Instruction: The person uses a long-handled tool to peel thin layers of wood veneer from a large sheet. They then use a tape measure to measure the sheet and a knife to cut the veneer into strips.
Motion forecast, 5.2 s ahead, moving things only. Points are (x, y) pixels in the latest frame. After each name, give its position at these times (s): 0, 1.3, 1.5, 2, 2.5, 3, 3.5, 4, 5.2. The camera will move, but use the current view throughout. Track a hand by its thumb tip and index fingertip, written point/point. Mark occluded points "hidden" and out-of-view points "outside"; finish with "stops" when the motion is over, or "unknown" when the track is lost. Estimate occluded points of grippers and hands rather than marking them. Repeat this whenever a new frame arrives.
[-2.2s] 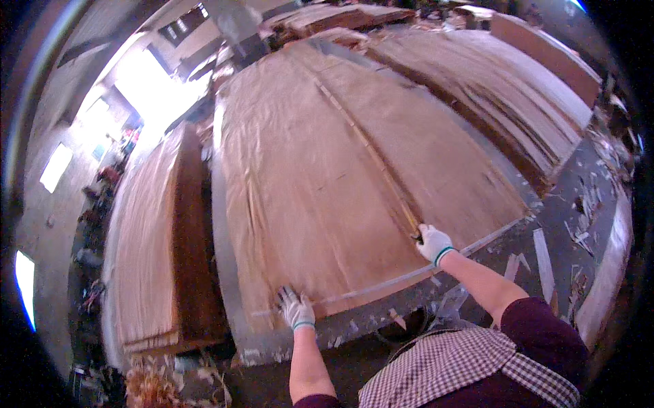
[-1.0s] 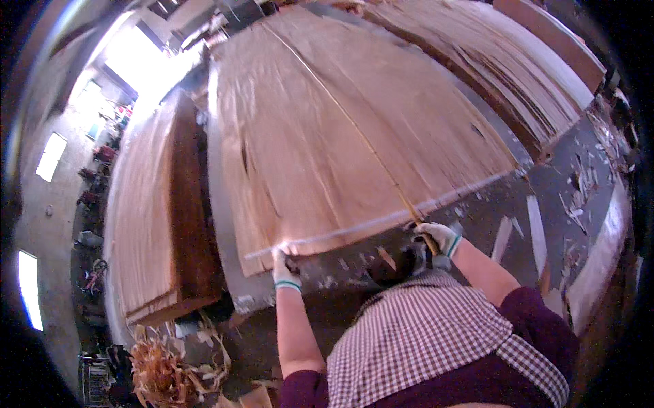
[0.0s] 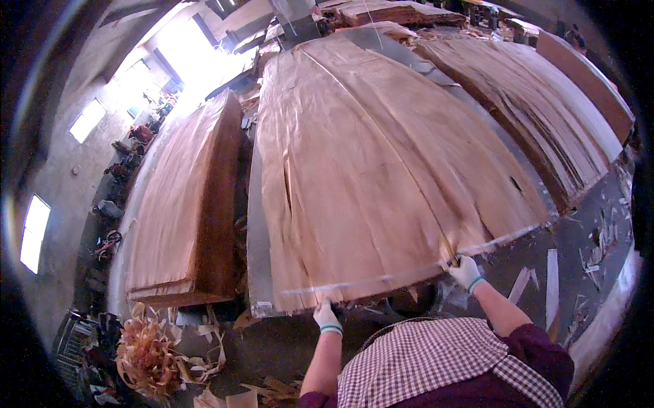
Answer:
large wood veneer sheet: (368, 153) (397, 171) (398, 191) (384, 154) (350, 152) (350, 148) (310, 145) (318, 65) (318, 65)
long bamboo stick: (393, 148) (409, 168) (421, 180) (421, 134) (315, 48) stops
small dark utility knife: (454, 262) (458, 265) (459, 266) (490, 239) (342, 271) (342, 264) (283, 258) hidden (265, 102)
left hand: (326, 296)/(329, 298) (310, 279)/(319, 281) (312, 277)/(319, 279) (317, 274)/(324, 280) (329, 300)/(338, 308) (243, 302)/(250, 308) (221, 305)/(221, 309) (220, 232)/(224, 233) (236, 142)/(236, 144)
right hand: (447, 268)/(453, 265) (428, 274)/(430, 279) (447, 265)/(448, 272) (487, 239)/(492, 237) (345, 277)/(350, 271) (333, 267)/(337, 270) (277, 258)/(285, 259) (245, 230)/(253, 231) (262, 102)/(266, 106)

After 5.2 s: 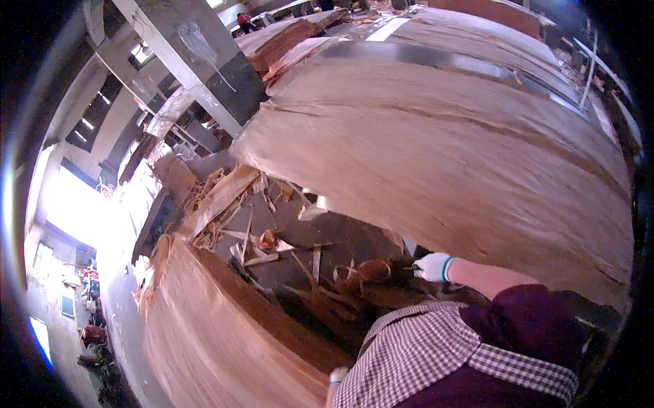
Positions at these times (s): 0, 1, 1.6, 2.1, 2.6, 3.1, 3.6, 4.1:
small dark utility knife: (411, 268) (295, 158) (302, 165) (295, 156) (247, 167) (251, 162) (245, 155) (248, 155)
left hand: (342, 357)/(343, 359) (236, 151)/(239, 150) (255, 107)/(255, 106) (202, 173)/(205, 173) (242, 163)/(246, 164) stops
right hand: (414, 274)/(418, 270) (288, 162)/(288, 167) (295, 165)/(294, 171) (288, 161)/(290, 165) (247, 171)/(251, 170) (250, 165)/(255, 165) (246, 159)/(251, 157) (249, 160)/(252, 158)

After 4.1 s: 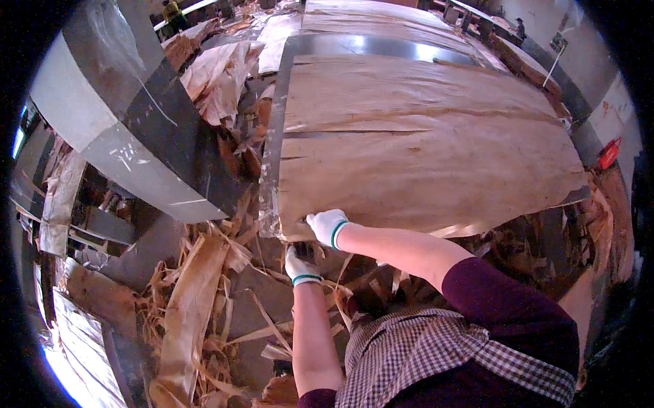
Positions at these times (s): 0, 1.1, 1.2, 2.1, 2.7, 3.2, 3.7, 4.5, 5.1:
small dark utility knife: (305, 220) (442, 209) (453, 207) (508, 196) (541, 187) (547, 191) (531, 234) (560, 72) (497, 120)
long veneer strip: hidden (419, 231) (419, 231) (466, 218) (497, 208) (514, 264) (521, 253) (514, 154) (433, 169)
left hand: (291, 243)/(296, 234) (258, 244)/(264, 240) (270, 244)/(275, 239) (439, 214)/(450, 234) (488, 201)/(483, 204) (506, 265)/(500, 263) (531, 243)/(518, 235) (403, 292)/(398, 258) (304, 224)/(305, 220)
right hand: (317, 227)/(315, 222) (447, 221)/(447, 213) (452, 221)/(452, 214) (513, 204)/(511, 201) (546, 191)/(544, 191) (551, 196)/(546, 197) (539, 245)/(527, 243) (556, 81)/(546, 62) (503, 125)/(499, 123)

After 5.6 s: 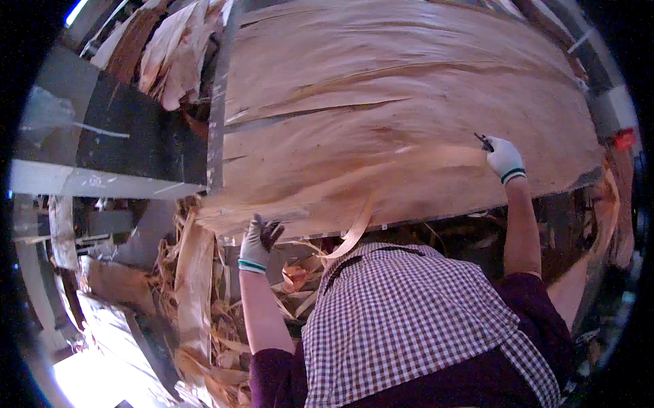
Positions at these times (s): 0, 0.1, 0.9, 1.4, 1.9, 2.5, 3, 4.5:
small dark utility knife: (483, 142) (479, 139) (361, 205) (602, 229) (428, 167) (434, 135) (389, 93) (240, 128)
long veneer strip: (363, 178) (363, 180) (397, 161) (417, 156) (384, 175) (353, 188) (310, 127) (308, 117)
left hand: (252, 214)/(263, 215) (257, 225)/(267, 224) (328, 217)/(327, 188) (332, 211)/(333, 185) (314, 229)/(298, 198) (231, 265)/(224, 260) (180, 161)/(173, 160) (236, 137)/(233, 119)
right hand: (490, 148)/(487, 140) (484, 144)/(481, 137) (370, 227)/(358, 221) (595, 226)/(599, 229) (441, 170)/(436, 140) (435, 139)/(432, 131) (390, 98)/(391, 96) (239, 136)/(250, 135)

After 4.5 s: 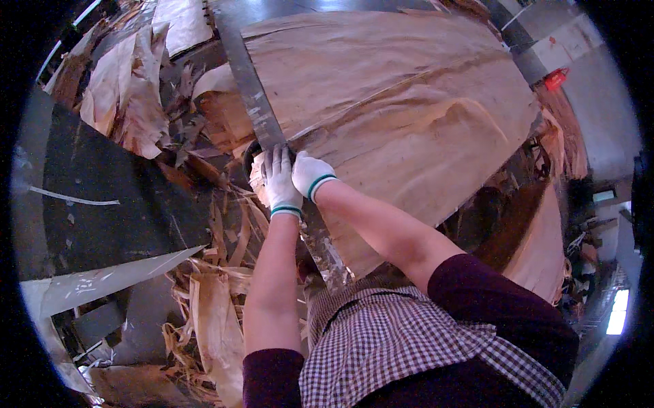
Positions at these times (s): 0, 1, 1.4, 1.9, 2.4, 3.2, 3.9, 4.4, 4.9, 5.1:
small dark utility knife: (293, 156) (345, 128) (415, 108) (416, 111) (425, 118) (428, 122) (298, 148) (345, 131) (447, 96) (424, 99)
long veneer strip: (383, 133) (389, 119) (388, 120) (379, 119) (392, 115) stops
left hand: (294, 167)/(283, 146) (218, 214)/(204, 203) (277, 246)/(256, 247) (347, 186)/(327, 167) (361, 178)/(347, 157) (339, 159)/(321, 147) (320, 161)/(297, 156) (337, 152)/(321, 138) (343, 153)/(328, 140) (347, 151)/(333, 136)
right hand: (299, 165)/(305, 163) (343, 141)/(343, 148) (420, 114)/(416, 105) (423, 114)/(421, 105) (431, 124)/(432, 123) (433, 128)/(432, 127) (313, 146)/(311, 141) (367, 135)/(361, 134) (450, 100)/(448, 97) (429, 106)/(426, 102)

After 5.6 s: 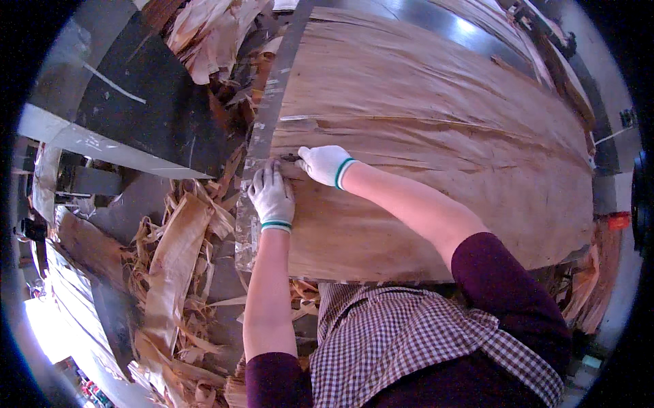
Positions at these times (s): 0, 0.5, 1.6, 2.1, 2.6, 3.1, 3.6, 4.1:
small dark utility knife: (291, 158) (362, 163) (446, 134) (436, 168) (483, 178) (454, 205) (395, 253) (286, 320)
thin veneer sliver: hidden hidden (413, 121) (406, 157) (416, 123) (409, 336) (390, 315) hidden
left hand: (284, 181)/(275, 165) (283, 181)/(272, 164) (338, 174)/(325, 150) (341, 172)/(326, 149) (341, 166)/(327, 146) (256, 74)/(263, 64) (206, 2)/outside (113, 48)/(117, 38)
right hand: (303, 163)/(309, 159) (367, 168)/(367, 163) (441, 142)/(449, 130) (444, 178)/(444, 169) (481, 187)/(485, 178) (368, 362)/(372, 365) (355, 345)/(356, 350) (267, 306)/(267, 294)

